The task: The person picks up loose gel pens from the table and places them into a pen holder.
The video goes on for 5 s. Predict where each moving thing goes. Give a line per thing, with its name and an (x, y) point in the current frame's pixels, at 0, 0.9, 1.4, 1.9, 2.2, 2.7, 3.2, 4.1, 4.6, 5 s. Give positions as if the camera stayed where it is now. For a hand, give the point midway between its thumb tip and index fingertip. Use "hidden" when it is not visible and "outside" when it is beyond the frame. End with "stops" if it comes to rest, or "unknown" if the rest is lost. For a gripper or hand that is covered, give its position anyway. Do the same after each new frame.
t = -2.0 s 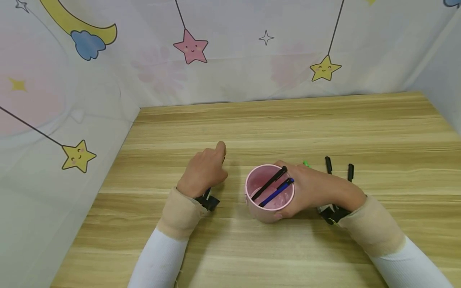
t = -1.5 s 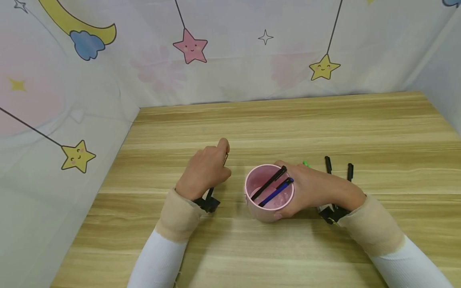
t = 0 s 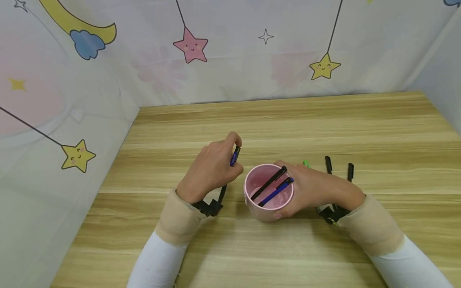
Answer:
blue gel pen with black grip: (229, 174) (234, 173) (236, 170) (238, 163) (239, 161) (239, 159) (241, 157) (252, 159) (255, 168) (272, 185)
left hand: (232, 155) (237, 151) (238, 149) (238, 139) (238, 136) (238, 134) (237, 131) (247, 140) (254, 151) (262, 166)

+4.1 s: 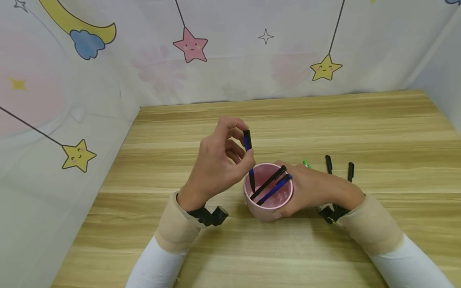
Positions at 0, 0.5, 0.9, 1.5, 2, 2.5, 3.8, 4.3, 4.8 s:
blue gel pen with black grip: (250, 161) (254, 170) (269, 188) stops
left hand: (244, 142) (252, 154) (259, 169) (253, 160) (252, 163) (252, 162) (241, 159) (240, 159) (234, 158)

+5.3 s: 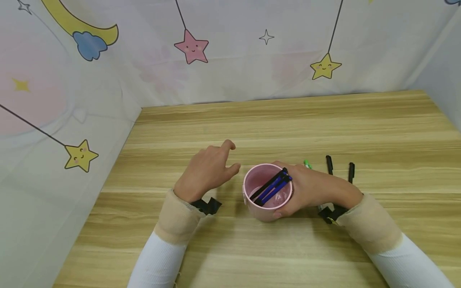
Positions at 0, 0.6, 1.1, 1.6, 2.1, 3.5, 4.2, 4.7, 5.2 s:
black gel pen with silver tip: hidden hidden hidden hidden hidden (207, 182) (211, 176) (212, 175) (214, 173)
left hand: (231, 157) (224, 159) (219, 159) (214, 164) (205, 166) (211, 162) (216, 159) (216, 156) (217, 153)

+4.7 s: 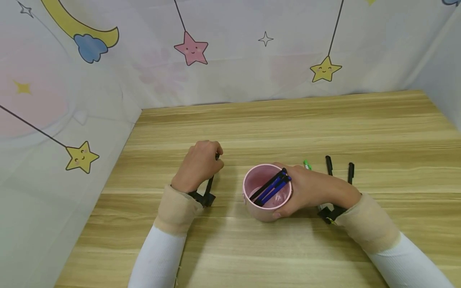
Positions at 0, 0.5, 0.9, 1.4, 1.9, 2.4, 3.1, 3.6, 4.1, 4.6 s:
black gel pen with silver tip: (212, 176) (213, 174) (215, 172) (216, 171) (218, 171) (220, 169) (222, 168) (225, 167) (226, 164) (227, 161)
left hand: (216, 157) (217, 155) (217, 153) (218, 151) (219, 150) (221, 147) (223, 144) (224, 142) (226, 140) (227, 136)

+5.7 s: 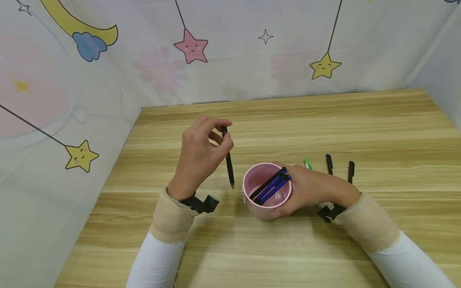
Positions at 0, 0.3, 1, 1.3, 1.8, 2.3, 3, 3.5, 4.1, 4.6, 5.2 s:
black gel pen with silver tip: (228, 158) (228, 156) (228, 153) (228, 153) (230, 153) (236, 153) (242, 161) (246, 169) (265, 181) stops
left hand: (225, 131) (224, 129) (221, 124) (219, 123) (220, 123) (226, 125) (238, 137) (246, 150) (253, 156) (254, 158) (257, 162)

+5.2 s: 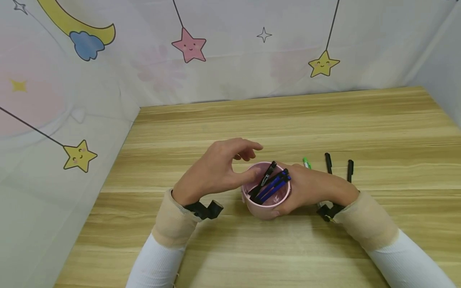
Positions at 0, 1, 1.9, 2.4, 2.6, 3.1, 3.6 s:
left hand: (256, 160) (266, 177) (267, 187) (268, 190) stops
right hand: (261, 193) (264, 192) (265, 196) (269, 199) (266, 197) (270, 196) (277, 193)

